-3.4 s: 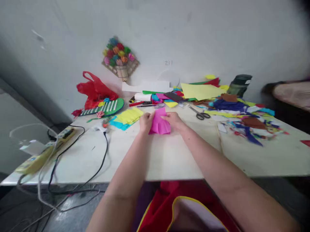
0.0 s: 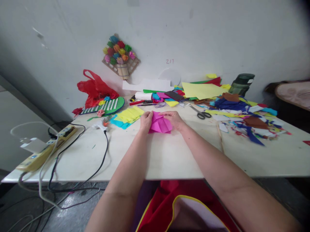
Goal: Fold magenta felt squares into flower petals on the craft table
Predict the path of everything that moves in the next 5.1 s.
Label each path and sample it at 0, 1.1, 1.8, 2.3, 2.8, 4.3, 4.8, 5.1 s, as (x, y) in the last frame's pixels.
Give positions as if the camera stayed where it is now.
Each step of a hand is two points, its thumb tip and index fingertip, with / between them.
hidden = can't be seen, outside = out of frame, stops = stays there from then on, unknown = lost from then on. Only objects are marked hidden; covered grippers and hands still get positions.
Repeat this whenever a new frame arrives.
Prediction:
stack of magenta felt squares: (160, 124) (161, 124) (162, 126) (162, 127) (162, 127) (182, 115) stops
left hand: (153, 112)/(152, 117) (158, 112)/(155, 118) (160, 113)/(156, 119) (161, 113)/(158, 118) (159, 112)/(157, 116) (150, 109)/(149, 115) (154, 111)/(152, 117) (148, 111)/(149, 116)
right hand: (164, 117)/(158, 115) (162, 113)/(163, 116) (159, 119)/(162, 121) (157, 120)/(160, 121) (157, 117)/(160, 121) (166, 118)/(165, 115) (161, 113)/(163, 118) unknown

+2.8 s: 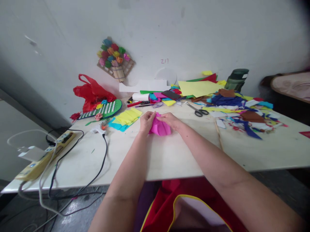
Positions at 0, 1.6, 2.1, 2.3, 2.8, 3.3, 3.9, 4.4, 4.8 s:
stack of magenta felt squares: (160, 127) (180, 114) stops
left hand: (156, 113)/(155, 116) (147, 110)/(146, 116) (151, 112)/(150, 117) (146, 112)/(147, 117) (139, 115)/(142, 118) (146, 116)/(144, 116) (152, 125)/(149, 121) (153, 124)/(149, 122) (154, 125)/(155, 124)
right hand: (155, 118)/(158, 121) (164, 118)/(163, 115) (159, 113)/(161, 118) unknown

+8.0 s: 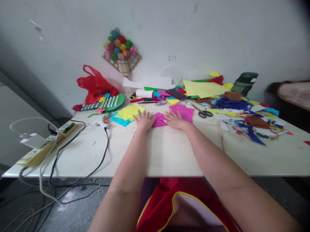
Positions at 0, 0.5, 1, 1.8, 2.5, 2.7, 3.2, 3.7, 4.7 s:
left hand: (155, 116)/(149, 112) (158, 121)/(152, 113) (154, 117)/(151, 118) (154, 117)/(153, 117) (156, 118)/(154, 115) (155, 118)/(154, 117) (155, 118)/(155, 117) stops

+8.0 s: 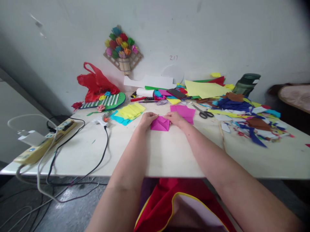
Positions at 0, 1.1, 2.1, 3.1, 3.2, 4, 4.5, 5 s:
left hand: (159, 116)/(157, 119) (160, 115)/(157, 118) (160, 115)/(158, 118) (154, 114)/(153, 116) (154, 114)/(153, 116) (161, 112)/(159, 111) (161, 113)/(161, 110) (161, 120)/(163, 114)
right hand: (162, 116)/(165, 120) (163, 117)/(164, 119) (162, 115)/(162, 118) (162, 114)/(160, 109) (160, 115)/(159, 110) (156, 124)/(155, 118) (161, 122)/(160, 116) (169, 118)/(165, 114)

